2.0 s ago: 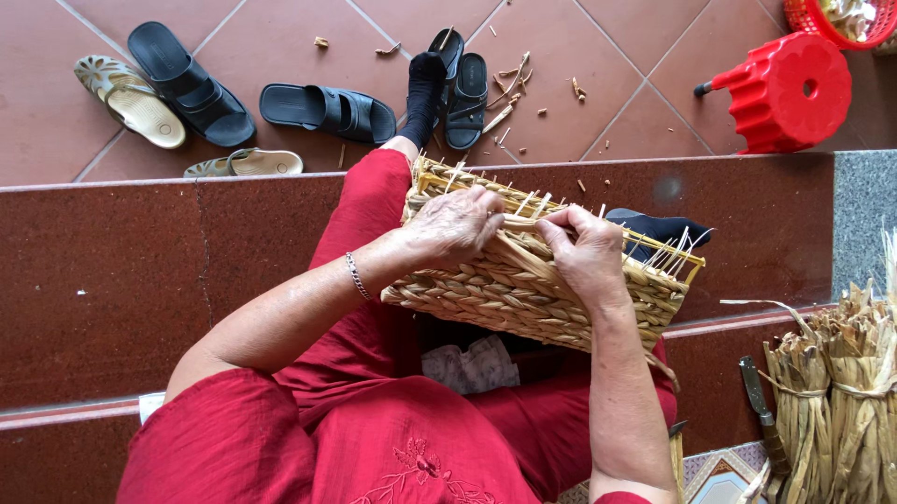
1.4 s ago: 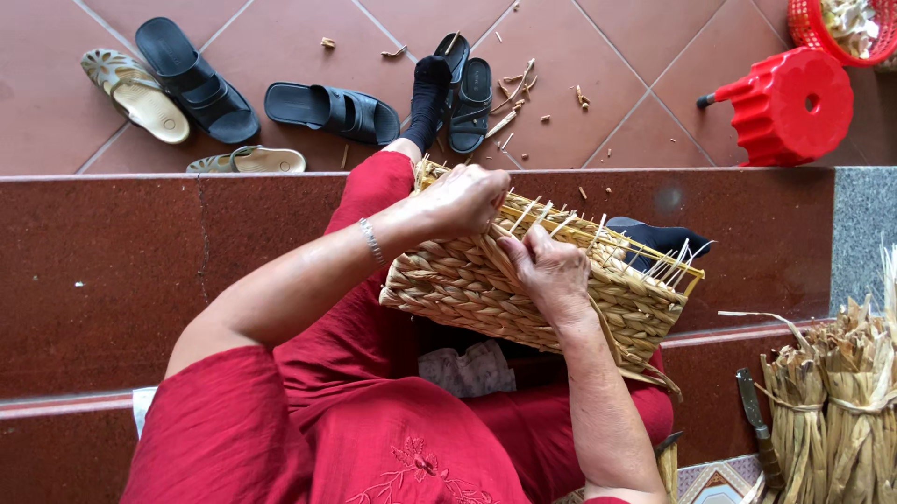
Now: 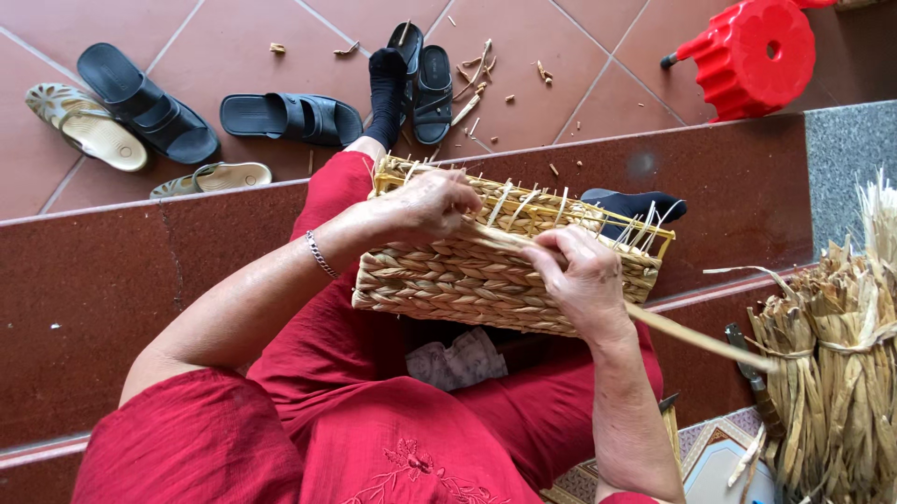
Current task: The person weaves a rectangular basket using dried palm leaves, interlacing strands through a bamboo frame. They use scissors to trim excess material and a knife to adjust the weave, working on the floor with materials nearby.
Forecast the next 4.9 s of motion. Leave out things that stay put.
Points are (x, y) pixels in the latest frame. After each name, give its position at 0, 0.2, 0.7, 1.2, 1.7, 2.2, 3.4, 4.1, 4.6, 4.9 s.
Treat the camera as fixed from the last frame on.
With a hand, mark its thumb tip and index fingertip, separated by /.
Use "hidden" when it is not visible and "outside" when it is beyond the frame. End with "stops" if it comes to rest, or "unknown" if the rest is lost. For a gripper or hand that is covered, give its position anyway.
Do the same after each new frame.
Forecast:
woven rectangular basket: (507, 255) (510, 253) (511, 254) (511, 252) (507, 253) (510, 253) (510, 249) (511, 258) (501, 264) (500, 272)
left hand: (458, 217)/(473, 213) (459, 248)/(468, 230) (455, 242)/(466, 225) (478, 214)/(487, 198) (468, 232)/(494, 217) (490, 234)/(496, 212) (426, 171)/(423, 157) (466, 176)/(459, 160) (437, 163)/(432, 146) (479, 215)/(477, 194)
right hand: (522, 251)/(534, 245) (517, 216)/(530, 214) (486, 222)/(514, 215) (493, 258)/(517, 247) (528, 247)/(536, 242) (527, 229)/(537, 222) (524, 241)/(553, 258) (521, 245)/(547, 261) (513, 254)/(539, 269) (541, 256)/(558, 269)

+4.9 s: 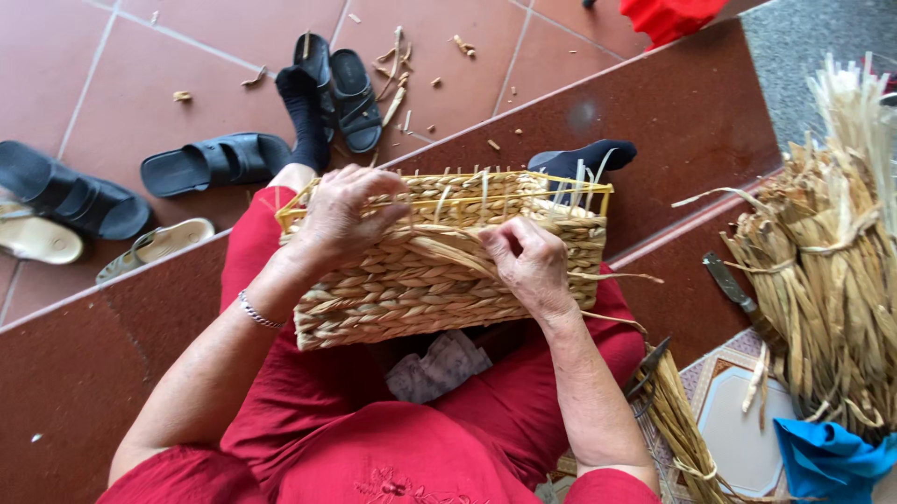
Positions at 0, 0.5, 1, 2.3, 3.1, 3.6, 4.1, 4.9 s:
left hand: (407, 208)/(400, 187) (388, 219)/(401, 189) (397, 228)/(405, 197) (418, 231)/(437, 213) (428, 230)/(427, 226) (436, 207)/(441, 168) (436, 157)/(423, 148) (443, 228)/(456, 229)
right hand: (483, 231)/(505, 240) (517, 174)/(512, 180) (513, 166)/(517, 178) (473, 244)/(479, 236) (452, 221)/(482, 220) (489, 279)/(502, 254) (534, 274)/(531, 263) (476, 254)/(450, 221)

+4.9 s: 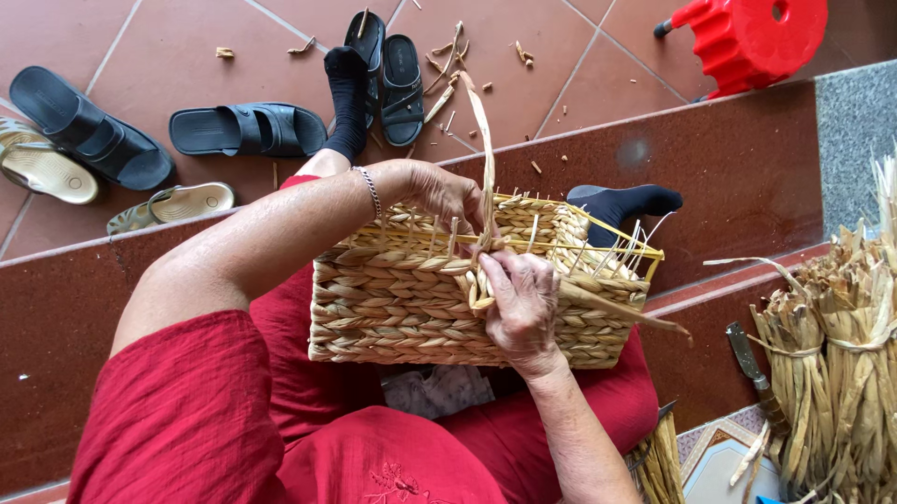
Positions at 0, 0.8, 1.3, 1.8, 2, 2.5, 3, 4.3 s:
woven rectangular basket: (476, 287) (474, 289) (477, 283) (474, 288) (474, 287) (470, 284) (474, 278) (467, 272)
left hand: (469, 246)/(481, 248) (464, 224)/(465, 228) (480, 188)/(445, 213) (500, 251)/(498, 252) (509, 255)/(515, 252) (533, 222)/(543, 224) (439, 244)/(445, 233) (510, 239)/(488, 247)
right hand: (502, 289)/(484, 253) (475, 287)/(470, 264) (471, 288)/(468, 262) (479, 299)/(482, 290) (510, 290)/(518, 281) (536, 258)/(536, 241) (517, 202)/(506, 194) (629, 292)/(657, 296)

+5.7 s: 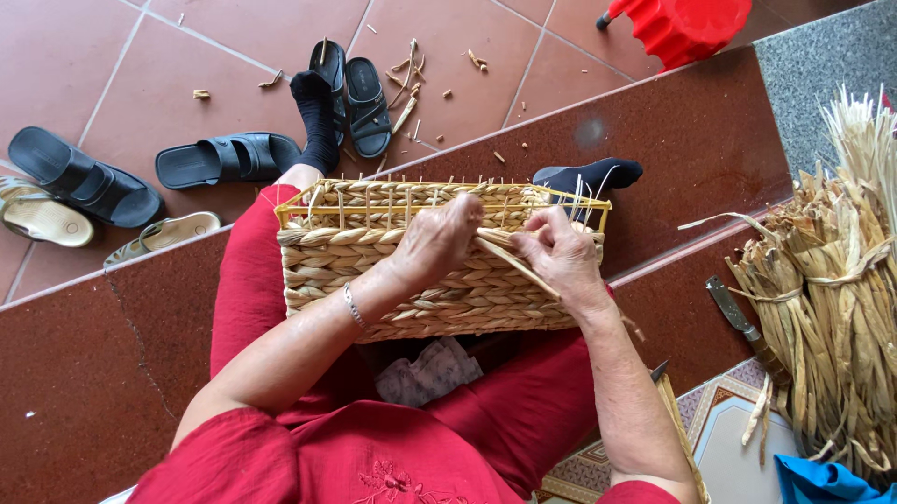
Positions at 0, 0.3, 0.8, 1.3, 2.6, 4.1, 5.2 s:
woven rectangular basket: (440, 260) (437, 262) (435, 261) (432, 261) (436, 239) (353, 219) (414, 232)
dark metal scissors: (657, 372) (657, 372) (657, 372) (657, 372) (657, 372) (657, 372) (518, 279)
left hand: (475, 225)/(475, 207) (479, 227)/(481, 215) (490, 263)/(503, 237) (487, 246)/(490, 240) (299, 180)/(296, 161) (215, 157)/(240, 152) (438, 226)/(445, 212)
right hand: (512, 234)/(530, 230) (511, 267)/(528, 248) (517, 233)/(524, 224) (517, 225)/(534, 220) (570, 267)/(577, 254) (591, 418)/(605, 423) (501, 316)/(523, 266)

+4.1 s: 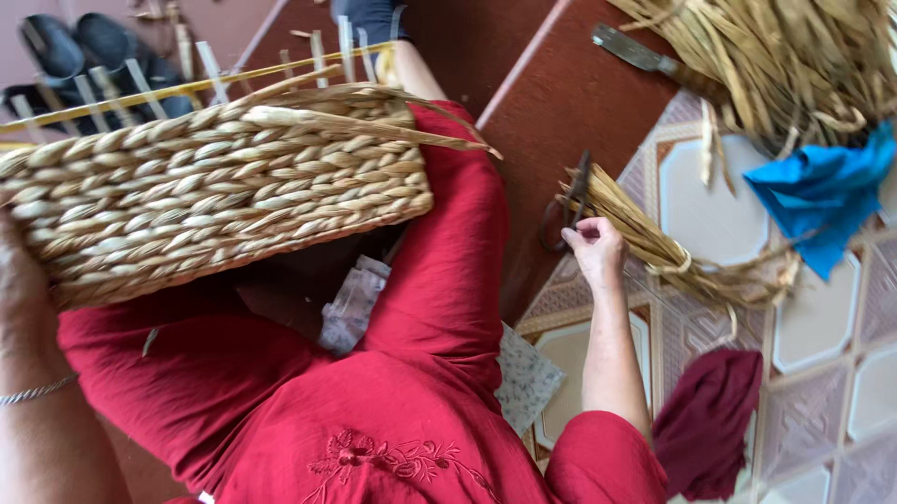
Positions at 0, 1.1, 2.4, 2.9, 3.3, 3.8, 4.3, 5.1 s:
woven rectangular basket: (217, 182) (248, 156) (233, 158) (233, 161) (232, 164) (228, 176) (224, 182) (230, 178)
dark metal scissors: (572, 207) (372, 150) (451, 148) (474, 129) (500, 123) (485, 150) (461, 146) (477, 123)
left hand: outside/(32, 185) (267, 134)/(262, 113) (244, 265)/(251, 252) (304, 148)/(326, 104) (340, 142)/(354, 109) (393, 122)/(391, 105) (387, 126)/(390, 106) (382, 190)/(379, 181)
right hand: (567, 230)/(582, 227) (391, 187)/(372, 120) (459, 177)/(441, 120) (477, 145)/(463, 119) (493, 150)/(485, 105) (484, 182)/(482, 120) (464, 178)/(461, 116) (459, 147)/(475, 99)

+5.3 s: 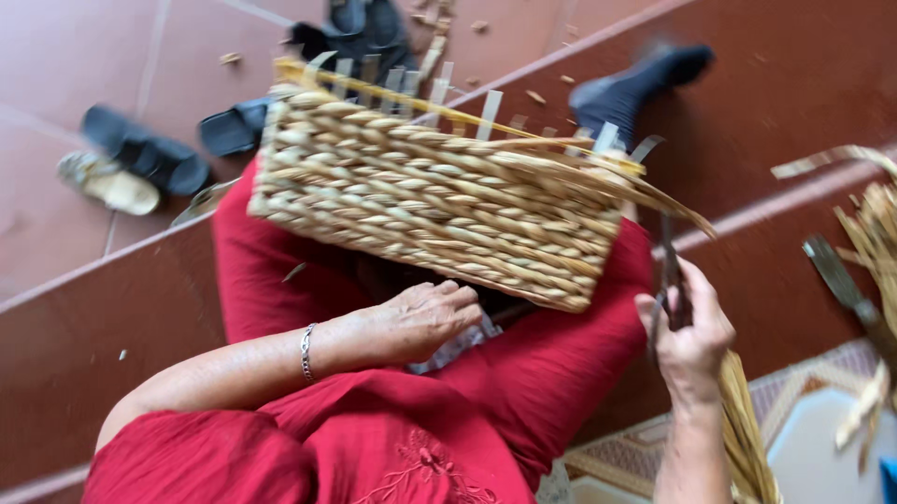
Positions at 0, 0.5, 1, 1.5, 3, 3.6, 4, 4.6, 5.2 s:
woven rectangular basket: (442, 189) (465, 171) (476, 177) (472, 170) (445, 166) (444, 166) (470, 171) (446, 168) (461, 195)
dark metal scissors: (667, 280) (548, 226) (478, 203) (450, 205) (438, 185) (544, 189) (527, 218) (572, 196) (544, 335)
left hand: (448, 330)/(459, 323) (365, 200)/(359, 196) (397, 166)/(392, 160) (368, 157)/(369, 139) (284, 93)/(285, 80) (330, 211)/(308, 189) (382, 224)/(369, 234) (351, 220)/(313, 188) (355, 244)/(309, 192)
right hand: (635, 293)/(673, 261) (535, 254)/(552, 197) (478, 237)/(482, 173) (452, 240)/(454, 176) (437, 214)/(432, 151) (531, 207)/(534, 156) (511, 237)/(528, 193) (586, 201)/(560, 182) (539, 344)/(535, 296)

